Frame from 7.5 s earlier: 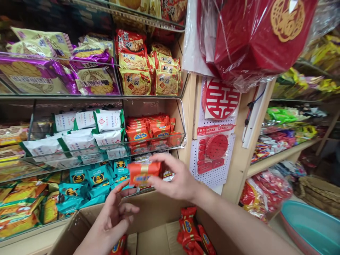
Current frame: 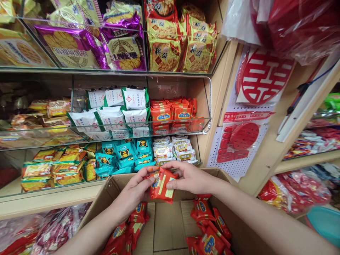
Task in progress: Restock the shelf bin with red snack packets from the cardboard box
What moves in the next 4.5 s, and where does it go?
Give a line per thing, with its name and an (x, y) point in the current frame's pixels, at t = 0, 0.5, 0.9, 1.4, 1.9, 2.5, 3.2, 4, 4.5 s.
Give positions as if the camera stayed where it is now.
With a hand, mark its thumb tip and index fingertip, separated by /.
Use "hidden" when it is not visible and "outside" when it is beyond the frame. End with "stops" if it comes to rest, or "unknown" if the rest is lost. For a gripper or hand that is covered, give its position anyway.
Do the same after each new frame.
red snack packet: (155, 184) (153, 168) (158, 170) (159, 173) (154, 174) (164, 166) (203, 111) (198, 113) (198, 110)
red snack packet: (165, 186) (173, 163) (158, 192) (156, 192) (155, 190) (153, 183) (158, 184) (164, 195) (160, 189)
left hand: (156, 175)/(159, 169) (150, 167)/(149, 158) (158, 183)/(156, 166) (155, 175)/(152, 168) (152, 173)/(148, 164) (159, 177)/(154, 163) (164, 178)/(158, 167) (171, 187)/(166, 176) (165, 179)/(160, 171)
right hand: (168, 188)/(160, 170) (174, 169)/(177, 160) (166, 183)/(162, 177) (162, 186)/(162, 174) (159, 182)/(165, 173) (166, 171)/(172, 167) (201, 117)/(204, 104) (197, 103)/(194, 103) (199, 97)/(198, 97)

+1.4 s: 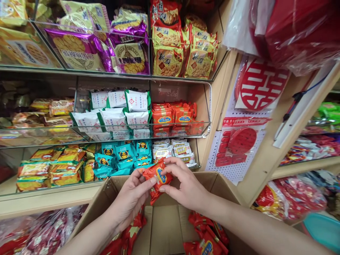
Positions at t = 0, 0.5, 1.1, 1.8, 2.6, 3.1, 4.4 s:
red snack packet: (159, 175) (154, 175) (164, 169) (204, 115) (199, 116) (198, 114) hidden
red snack packet: (155, 194) (154, 192) (153, 185) (157, 187) (163, 197) (160, 191) (197, 105)
left hand: (155, 177)/(152, 170) (152, 175)/(149, 166) (159, 179)/(154, 165) (164, 180)/(158, 169) (170, 190)/(165, 178) (165, 181)/(159, 173) (166, 181)/(164, 177)
right hand: (162, 188)/(162, 176) (159, 184)/(165, 175) (166, 173)/(172, 169) (202, 121)/(205, 108) (197, 107)/(194, 107) (200, 101)/(199, 102) (201, 100)/(201, 100)

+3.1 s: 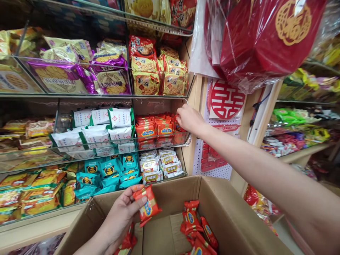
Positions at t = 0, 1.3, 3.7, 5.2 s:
red snack packet: (147, 205) (178, 118) (179, 127) hidden
left hand: (150, 194)/(146, 187) (151, 194)/(150, 190) outside (145, 190)/(146, 183)
right hand: (179, 116)/(179, 116) (180, 114)/(180, 114) (157, 219)/(158, 216) (185, 126)/(190, 120)

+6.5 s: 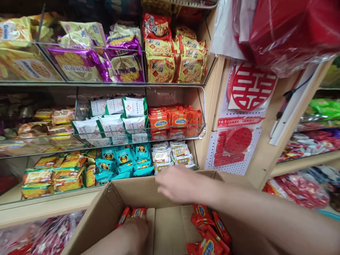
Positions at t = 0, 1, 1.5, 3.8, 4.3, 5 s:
red snack packet: hidden hidden hidden (171, 211) (167, 165) (172, 157)
right hand: (163, 184)/(165, 183) (178, 245)/(172, 230) (178, 244)/(175, 229) (175, 214)/(174, 206) (171, 163)/(170, 161) (177, 154)/(176, 154)

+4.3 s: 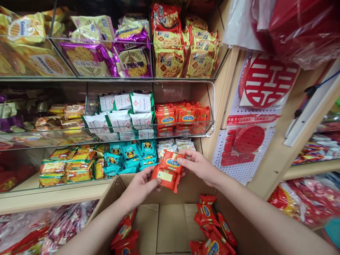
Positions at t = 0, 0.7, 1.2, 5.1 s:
red snack packet: (173, 162) (178, 154) (173, 161) hidden
red snack packet: (166, 178) (168, 177) (170, 183) hidden
left hand: (164, 177)/(164, 171) (162, 186)/(170, 179) (174, 185)/(164, 166) unknown
right hand: (177, 160)/(176, 158) (183, 151)/(182, 152) (180, 156)/(180, 157) unknown

